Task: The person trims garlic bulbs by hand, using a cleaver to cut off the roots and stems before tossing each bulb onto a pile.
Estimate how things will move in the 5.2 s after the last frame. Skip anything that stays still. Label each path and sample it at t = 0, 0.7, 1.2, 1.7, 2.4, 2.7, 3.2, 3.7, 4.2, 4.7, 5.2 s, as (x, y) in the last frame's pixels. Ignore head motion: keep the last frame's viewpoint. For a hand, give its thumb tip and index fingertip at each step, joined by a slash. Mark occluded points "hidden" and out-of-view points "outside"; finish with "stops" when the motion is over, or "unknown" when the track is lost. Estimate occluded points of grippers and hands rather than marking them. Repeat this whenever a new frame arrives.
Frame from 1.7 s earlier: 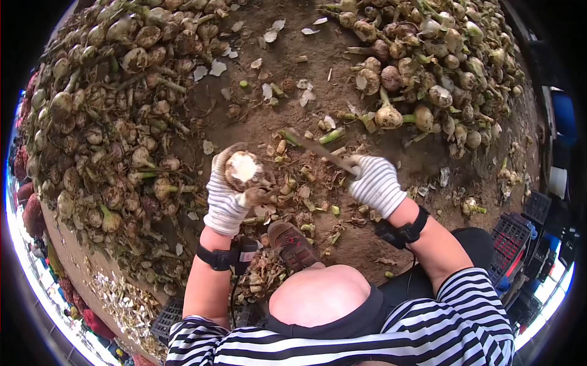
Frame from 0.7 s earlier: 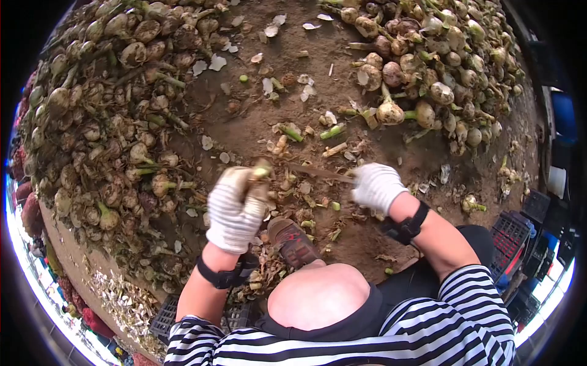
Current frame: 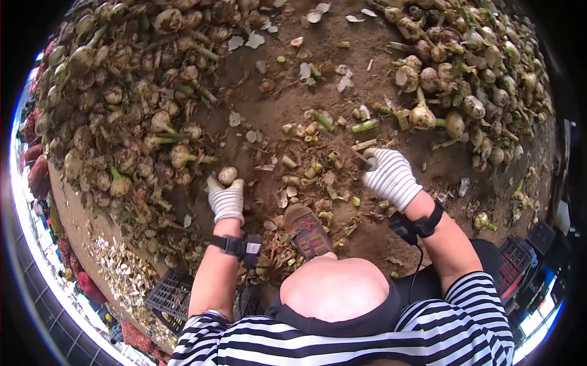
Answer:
steel cleaver: (360, 156) (349, 157) (330, 155) (365, 162) (293, 173) (279, 189) (351, 135) (316, 157) (376, 156) (309, 159) (292, 183)
garlic bulb: (227, 176) (286, 181) (286, 177) (488, 75) hidden hidden hidden hidden hidden hidden hidden
garlic bulb: (181, 156) (181, 156) (181, 156) (181, 156) (253, 151) (278, 161) (251, 143) (289, 170) (557, 112) hidden hidden
garlic bulb: hidden hidden hidden hidden hidden hidden hidden hidden hidden (268, 137) (295, 157)
left hand: (240, 177)/(222, 171) (308, 175)/(288, 144) (290, 173)/(292, 153) (257, 106)/(211, 77) (265, 167)/(241, 131) (304, 184)/(276, 145) (271, 169)/(247, 117) (302, 166)/(305, 157) (242, 113)/(211, 75) (277, 149)/(253, 110) (316, 177)/(298, 142)
right hand: (368, 173)/(364, 161) (377, 178)/(376, 168) (364, 181)/(359, 169) (368, 172)/(366, 160) (344, 181)/(343, 168) (337, 190)/(337, 179) (375, 169)/(370, 155) (363, 182)/(357, 166) (378, 162)/(373, 152) (358, 172)/(358, 160) (342, 188)/(342, 174)

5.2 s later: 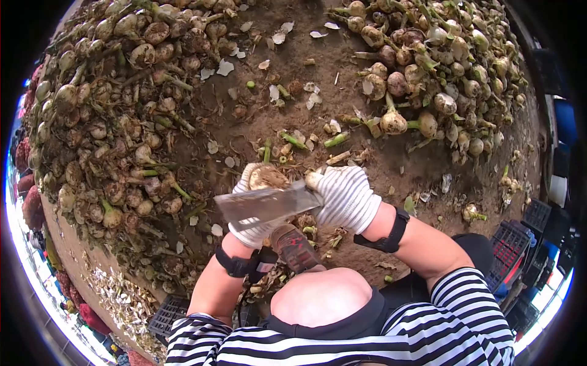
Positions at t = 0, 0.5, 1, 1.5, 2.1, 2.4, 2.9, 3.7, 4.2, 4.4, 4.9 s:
steel cleaver: (268, 204) (317, 156) (306, 170) (341, 177) (327, 161) (277, 188) (317, 173) (294, 177) (344, 143) (335, 168) (263, 211)
garlic bulb: (267, 179) (240, 167) (280, 205) (335, 140) hidden hidden hidden hidden hidden hidden hidden
garlic bulb: hidden hidden hidden hidden (198, 157) (248, 166) (286, 236) (266, 192) hidden hidden hidden
garlic bulb: hidden (171, 205) (171, 205) (171, 205) (171, 205) (171, 205) (171, 205) (171, 205) (171, 205) (178, 197) (262, 184)
left hand: (288, 197)/(269, 164) (267, 186)/(239, 145) (270, 191)/(278, 170) (253, 152)/(235, 81) (188, 166)/(179, 147) (257, 183)/(245, 152) (281, 206)/(269, 179) (271, 191)/(274, 186) (180, 195)/(157, 203) (189, 194)/(168, 197) (283, 199)/(262, 169)
right hand: (316, 203)/(315, 190) (353, 179)/(346, 168) (341, 196)/(337, 182) (346, 184)/(346, 174) (351, 183)/(348, 170) (326, 192)/(323, 182) (349, 186)/(349, 179) (340, 192)/(340, 183) (354, 173)/(354, 164) (337, 180)/(335, 169) (315, 208)/(313, 198)

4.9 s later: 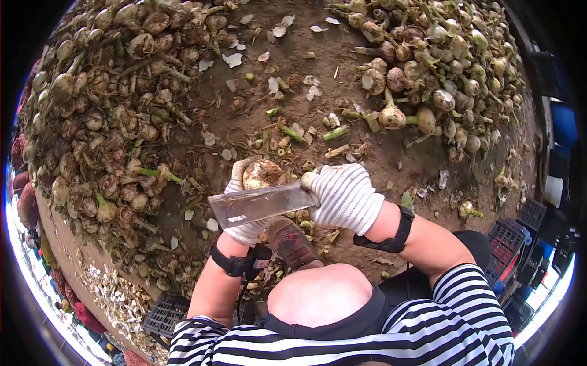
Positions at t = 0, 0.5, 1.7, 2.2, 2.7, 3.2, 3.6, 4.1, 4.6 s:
steel cleaver: (262, 203) (323, 140) (334, 147) (288, 188) (274, 200) (336, 179) (297, 174) (354, 164) (351, 163)
garlic bulb: (261, 175) (233, 167) hidden hidden hidden hidden hidden hidden hidden
garlic bulb: hidden hidden (169, 181) (240, 171) (261, 179) (242, 168) (270, 190) (336, 154) (416, 112)
left hand: (283, 191)/(261, 160) (256, 199)/(223, 145) (175, 172)/(169, 186) (240, 174)/(234, 152) (272, 194)/(270, 172) (259, 184)/(245, 149) (279, 188)/(276, 174) (178, 100)/(153, 89) (212, 124)/(194, 110)
right hand: (315, 200)/(313, 190) (356, 164)/(352, 155) (345, 172)/(343, 162) (329, 190)/(327, 178) (319, 202)/(317, 189) (343, 185)/(338, 179) (337, 190)/(336, 183) (356, 176)/(355, 165) (353, 175)/(350, 165)

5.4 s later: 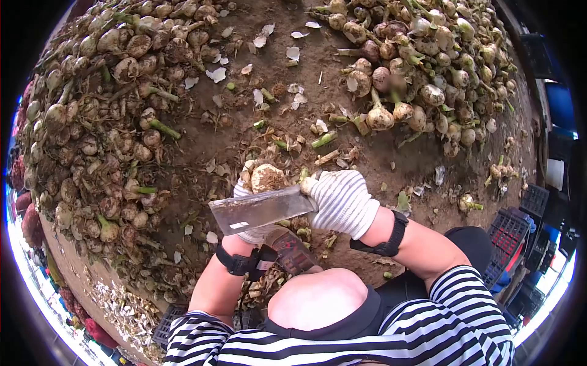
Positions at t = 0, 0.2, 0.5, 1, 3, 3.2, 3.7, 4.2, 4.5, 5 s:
steel cleaver: (261, 209) (314, 161) (329, 169) (289, 175) (326, 166) (307, 168) (346, 176) (294, 162) (274, 189) (294, 174)
garlic bulb: (267, 178) (297, 227) (239, 167) (272, 188) (434, 155) stops
garlic bulb: (149, 120) (149, 120) (149, 120) (149, 120) (222, 166) (256, 193) (298, 160) (376, 185) (413, 198) (457, 215)
garlic bulb: hidden hidden hidden hidden (170, 163) (170, 163) (170, 163) (197, 157) (247, 168) (262, 197)
left hand: (270, 190)/(267, 166) (277, 201)/(284, 182) (262, 186)/(242, 149) (282, 193)/(283, 185) (240, 188)/(218, 143) (237, 189)/(249, 160) (258, 175)/(255, 115) (186, 149)/(190, 147) (257, 182)/(240, 148) (296, 210)/(264, 181)
right hand: (312, 203)/(311, 192) (342, 180)/(341, 170) (342, 180)/(337, 175) (337, 189)/(336, 182) (343, 182)/(336, 172) (334, 189)/(330, 180) (349, 191)/(350, 184) (330, 179)/(325, 171) (322, 194)/(321, 182) (334, 189)/(334, 179)

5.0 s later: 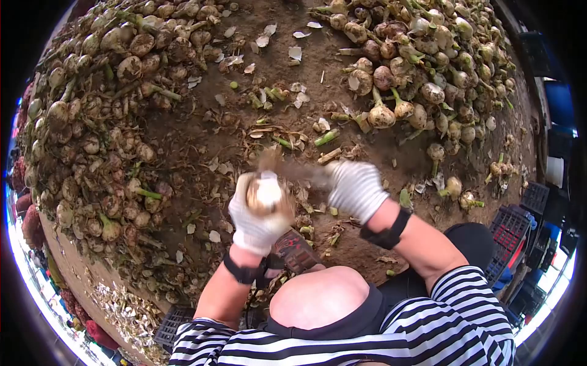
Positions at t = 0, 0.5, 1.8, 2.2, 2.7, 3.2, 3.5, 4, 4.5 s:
steel cleaver: (298, 171) (303, 166) (334, 169) (297, 160) (264, 201) (318, 143) (294, 171) (292, 169) (290, 167)
garlic bulb: (133, 188) (133, 188) (131, 185) (152, 174) (240, 181) (230, 177) (276, 209) (322, 160) hidden
purplish garlic bulb: (163, 189) (163, 189) (163, 189) (163, 189) (163, 189) (163, 189) (163, 189) (163, 189) (197, 170)
left hand: (301, 205)/(269, 176) (237, 180)/(261, 160) (134, 175)/(140, 188) (163, 179)/(153, 175) (270, 199)/(244, 166) (249, 184)/(228, 152) (261, 205)/(271, 173) (281, 159)/(269, 87) (200, 173)/(190, 157)
right hand: (337, 186)/(337, 176) (340, 188)/(337, 180) (336, 176)/(331, 166) (329, 178)/(327, 171) (312, 199)/(311, 187) (348, 171)/(345, 162) (336, 191)/(331, 181) (340, 184)/(340, 176) (329, 181)/(326, 173)

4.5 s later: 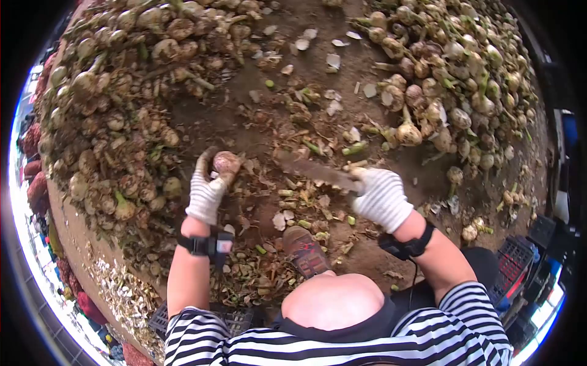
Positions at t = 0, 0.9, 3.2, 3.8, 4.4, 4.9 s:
steel cleaver: (319, 172) (339, 168) (358, 154) (319, 177) (388, 170) (298, 177)
purplish garlic bulb: (226, 163) (261, 170) hidden (435, 209) hidden hidden
garlic bulb: (170, 136) (170, 136) (291, 174) (301, 191) hidden hidden
garlic bulb: (172, 187) (172, 187) (172, 187) (172, 187) (163, 191) (245, 171)
left hand: (228, 166)/(219, 148) (268, 185)/(261, 155) (289, 190)/(286, 153) (307, 188)/(309, 183) (178, 175)/(174, 181) (243, 203)/(231, 170)
right hand: (355, 191)/(353, 183) (370, 195)/(363, 182) (385, 181)/(380, 172) (363, 196)/(358, 186) (384, 178)/(385, 172) (344, 184)/(343, 176)

